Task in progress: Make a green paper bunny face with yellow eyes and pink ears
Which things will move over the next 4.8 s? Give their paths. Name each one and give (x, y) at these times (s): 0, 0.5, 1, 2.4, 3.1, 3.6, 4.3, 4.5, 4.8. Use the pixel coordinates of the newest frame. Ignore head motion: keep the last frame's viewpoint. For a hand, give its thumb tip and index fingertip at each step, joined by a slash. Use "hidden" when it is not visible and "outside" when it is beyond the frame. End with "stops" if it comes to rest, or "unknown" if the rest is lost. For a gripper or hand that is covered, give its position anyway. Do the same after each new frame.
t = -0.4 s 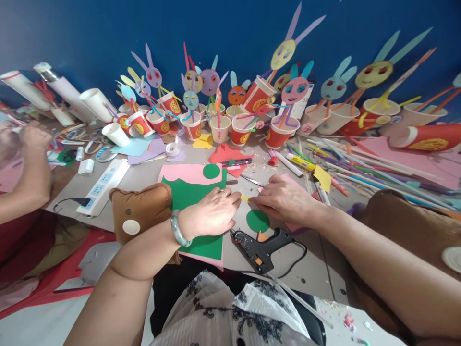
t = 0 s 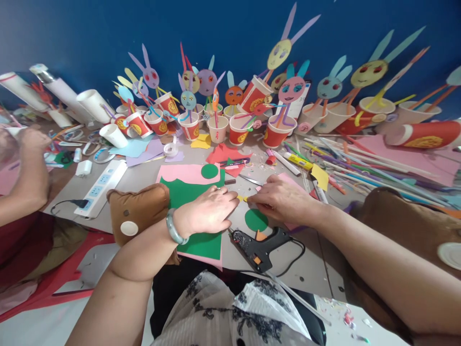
left hand: (229, 219)/(234, 208) (226, 217)/(233, 206) (227, 217)/(234, 203) (227, 209)/(239, 205) (227, 210)/(236, 206) (229, 210)/(239, 205) (225, 209)/(239, 205) stops

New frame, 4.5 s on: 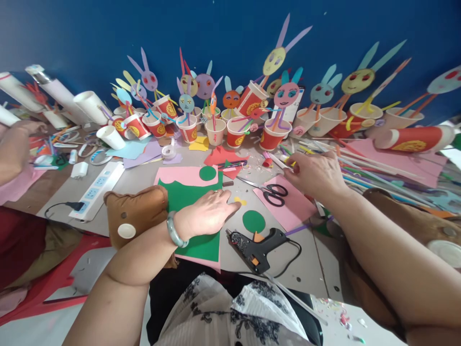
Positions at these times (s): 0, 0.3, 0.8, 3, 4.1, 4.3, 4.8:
yellow glue stick: (287, 160) (287, 160) (293, 162) (264, 177) (264, 174) (276, 156) (275, 159)
left hand: (223, 209)/(236, 208) (223, 210)/(237, 207) (219, 212)/(237, 209) (140, 195)/(143, 192) (291, 304)/(284, 296) (289, 298)/(282, 288) (279, 287)/(280, 266)
right hand: (288, 167)/(288, 166) (286, 166)/(290, 169) (294, 163)/(298, 164) (258, 178)/(259, 177) (261, 177)/(260, 172) (270, 162)/(271, 157) (268, 164)/(270, 160)

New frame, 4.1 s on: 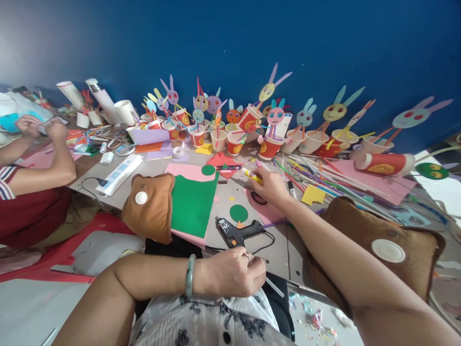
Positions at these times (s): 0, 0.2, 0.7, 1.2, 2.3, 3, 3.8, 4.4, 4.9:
yellow glue stick: (254, 177) (264, 163) (263, 165) (258, 218) (290, 226) (281, 190) (242, 198) (241, 199) (244, 202)
black hot glue gun: (236, 233) (236, 233) (236, 233) (234, 234) (269, 211) (269, 200) stops
left hand: (257, 274)/(253, 270) (256, 271)/(254, 266) (249, 260)/(254, 248) (220, 217)/(212, 226) (185, 211)/(188, 225) (223, 195)/(224, 197) (226, 199)/(224, 204) (224, 199)/(226, 203) (222, 201)/(227, 203)
right hand: (251, 179)/(251, 175) (259, 167)/(261, 164) (258, 169)/(260, 166) (256, 224)/(255, 219) (290, 223)/(284, 223) (264, 188)/(285, 194) (239, 197)/(243, 198) (241, 199)/(243, 202) (240, 201)/(243, 203)

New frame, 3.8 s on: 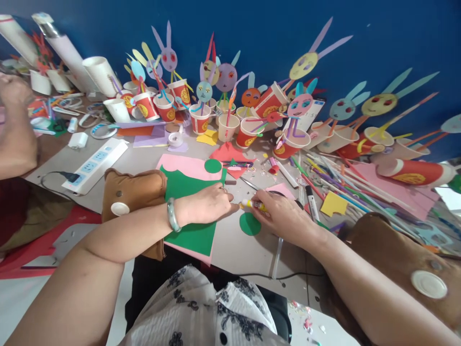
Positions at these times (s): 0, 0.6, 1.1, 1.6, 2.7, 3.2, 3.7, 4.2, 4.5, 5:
yellow glue stick: (254, 205) (252, 206) (256, 210) (254, 204) (266, 153) (267, 144) (260, 161) (247, 201) (248, 204) (249, 207)
small yellow paper circle: (243, 209) (243, 209) (243, 209) (243, 209) (238, 203) (237, 202) (238, 202) hidden hidden hidden
left hand: (236, 207)/(231, 211) (233, 207)/(234, 210) (230, 208)/(235, 210) (228, 207)/(229, 211) (227, 205)/(226, 209) (224, 205)/(227, 208) (225, 205)/(225, 209) (225, 204)/(228, 205) (226, 202)/(231, 203) (229, 207)/(229, 211)
right hand: (252, 204)/(255, 204) (253, 205)/(253, 208) (251, 208)/(253, 210) (250, 201)/(252, 200) (264, 159)/(266, 161) (257, 138)/(261, 133) (258, 171)/(259, 173) (246, 205)/(246, 207) (241, 208)/(250, 211) (245, 211)/(249, 211)

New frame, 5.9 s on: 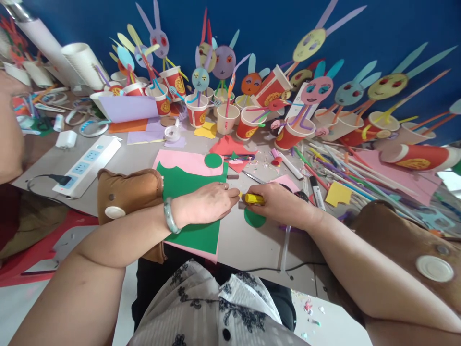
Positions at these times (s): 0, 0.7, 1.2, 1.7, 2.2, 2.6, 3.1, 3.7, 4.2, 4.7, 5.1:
yellow glue stick: (253, 199) (252, 200) (252, 196) (250, 195) (251, 194) (264, 181) (257, 184) (254, 192) stops
left hand: (233, 205)/(231, 206) (233, 207)/(232, 206) (240, 212)/(234, 206) (238, 216)/(238, 206) (233, 221)/(238, 207) (233, 220)/(242, 206) (233, 222)/(243, 204) (231, 224)/(241, 205) (240, 212)/(242, 205) (248, 192)/(235, 204) (239, 196)/(239, 195)
right hand: (250, 204)/(256, 206) (254, 205)/(257, 207) (246, 202)/(253, 206) (246, 198)/(251, 203) (248, 197)/(251, 201) (252, 182)/(255, 191) (247, 184)/(253, 188) (245, 191)/(250, 191) stops

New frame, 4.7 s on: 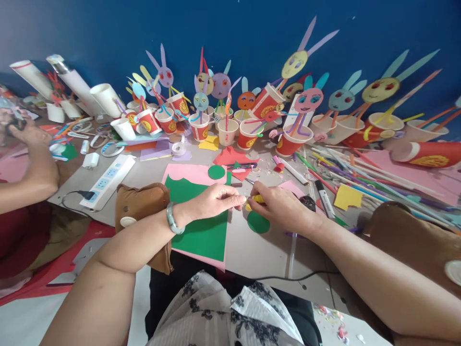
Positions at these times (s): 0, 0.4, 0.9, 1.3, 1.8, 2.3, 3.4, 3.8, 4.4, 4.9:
left hand: (248, 199)/(238, 211) (240, 203)/(240, 202) (233, 204)/(229, 202) (230, 207)/(225, 209) (241, 212)/(224, 208) (240, 213)/(226, 205) (234, 205)/(225, 214) (237, 209)/(232, 210) (232, 210)/(224, 208) (236, 205)/(240, 214)

